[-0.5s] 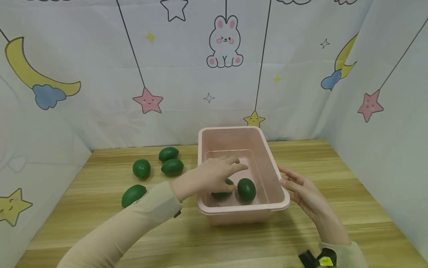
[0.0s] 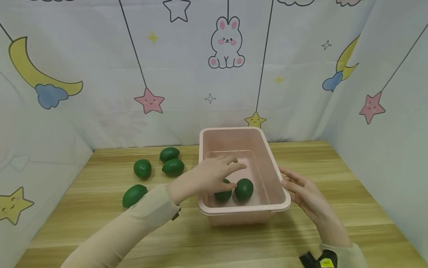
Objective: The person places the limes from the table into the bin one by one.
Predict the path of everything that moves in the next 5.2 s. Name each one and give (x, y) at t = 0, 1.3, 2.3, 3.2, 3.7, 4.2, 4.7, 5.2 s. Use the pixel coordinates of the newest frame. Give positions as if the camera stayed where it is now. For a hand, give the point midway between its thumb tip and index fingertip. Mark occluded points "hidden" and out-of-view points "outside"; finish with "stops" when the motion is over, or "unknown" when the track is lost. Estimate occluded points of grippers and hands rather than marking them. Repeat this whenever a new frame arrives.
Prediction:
left hand: (237, 176) (231, 166) (216, 161) (198, 165) (188, 166) (180, 168) (168, 170) (158, 169)

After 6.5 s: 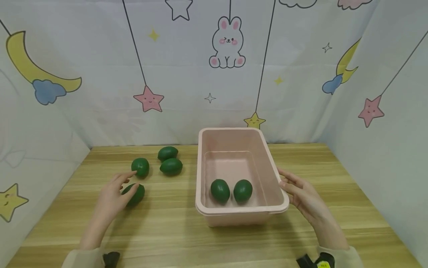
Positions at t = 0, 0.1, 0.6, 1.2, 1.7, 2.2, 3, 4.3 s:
green lime: (133, 195) (133, 195) (133, 195) (133, 194) (133, 193) (133, 193) (134, 192) (137, 183)
left hand: (135, 177) (136, 178) (135, 181) (136, 184) (138, 186) (137, 187) (138, 186) (141, 177)

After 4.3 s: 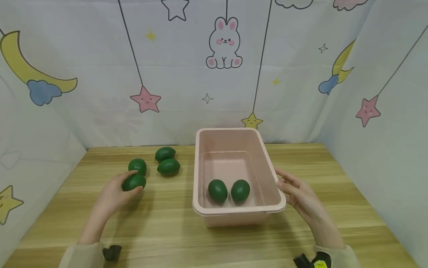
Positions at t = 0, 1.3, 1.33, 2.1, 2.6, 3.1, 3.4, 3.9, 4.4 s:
green lime: (134, 184) (145, 170) (145, 170) (153, 162) (156, 159) (161, 155) (164, 152) (170, 150) (176, 150)
left hand: (138, 178) (149, 164) (149, 164) (155, 159) (160, 154) (165, 150) (168, 149) (173, 147) (178, 147)

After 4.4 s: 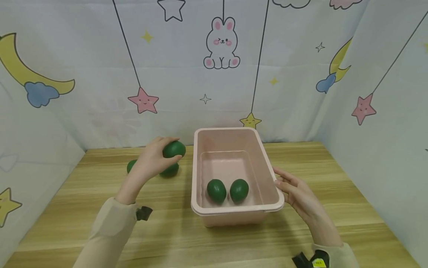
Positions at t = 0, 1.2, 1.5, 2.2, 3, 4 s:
green lime: (174, 150) (191, 147) (195, 147) (203, 149) (213, 153) (226, 164)
left hand: (176, 147) (193, 145) (198, 145) (207, 147) (215, 152) (230, 165)

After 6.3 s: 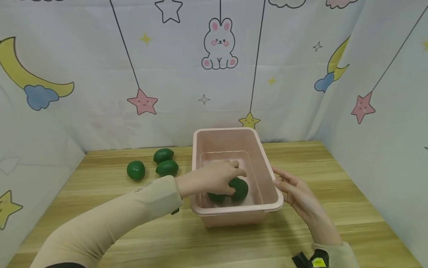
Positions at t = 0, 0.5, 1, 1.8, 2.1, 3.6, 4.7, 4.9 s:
left hand: (236, 183) (236, 181) (235, 178) (234, 167) (230, 165) (198, 147) (183, 146) (183, 147)

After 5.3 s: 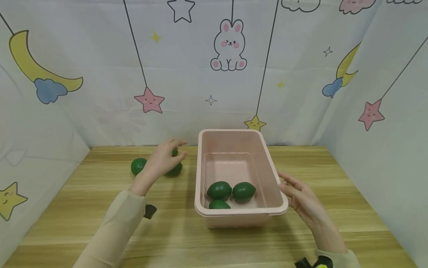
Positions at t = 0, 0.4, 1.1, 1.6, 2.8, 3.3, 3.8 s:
left hand: (184, 148) (180, 150) (178, 157) (178, 162) stops

